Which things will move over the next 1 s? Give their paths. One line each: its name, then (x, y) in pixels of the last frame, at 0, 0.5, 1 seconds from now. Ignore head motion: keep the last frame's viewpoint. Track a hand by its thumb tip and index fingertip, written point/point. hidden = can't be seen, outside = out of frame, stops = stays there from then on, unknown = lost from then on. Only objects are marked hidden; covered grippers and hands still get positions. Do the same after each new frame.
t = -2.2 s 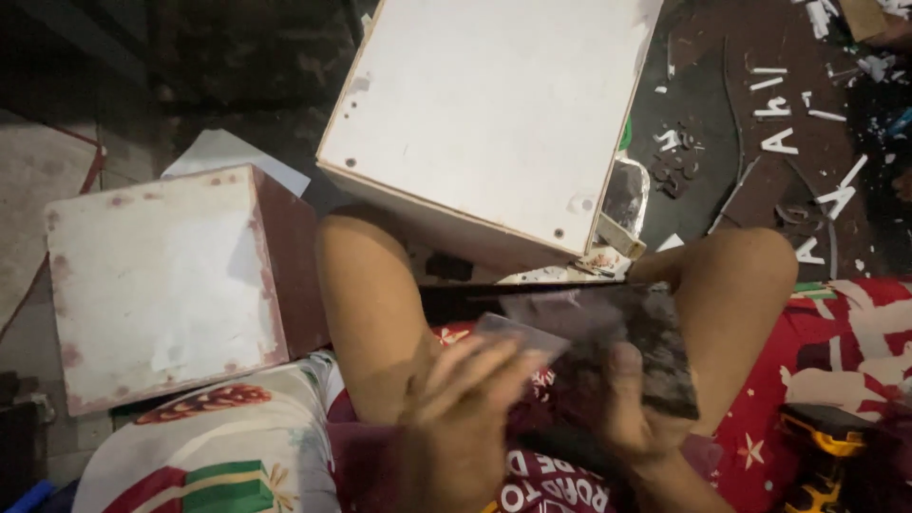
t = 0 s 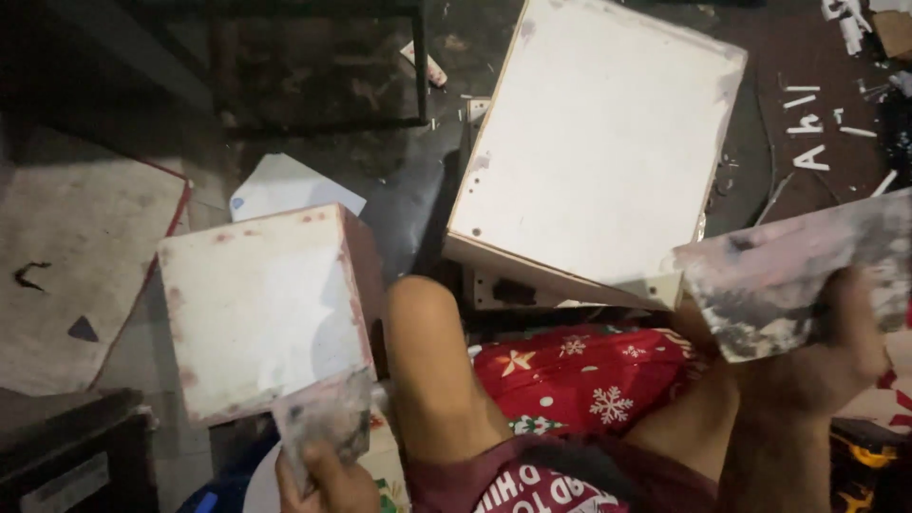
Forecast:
small putty-stained scraper card: (325, 422) (323, 430) (427, 415)
large putty-smeared mixing plate: (798, 278) (782, 311) (768, 350)
left hand: (306, 446)/(315, 424) (294, 459)/(303, 441) (409, 438)/(406, 413)
right hand: (859, 282)/(829, 230) (846, 315)/(820, 273) (822, 359)/(792, 345)

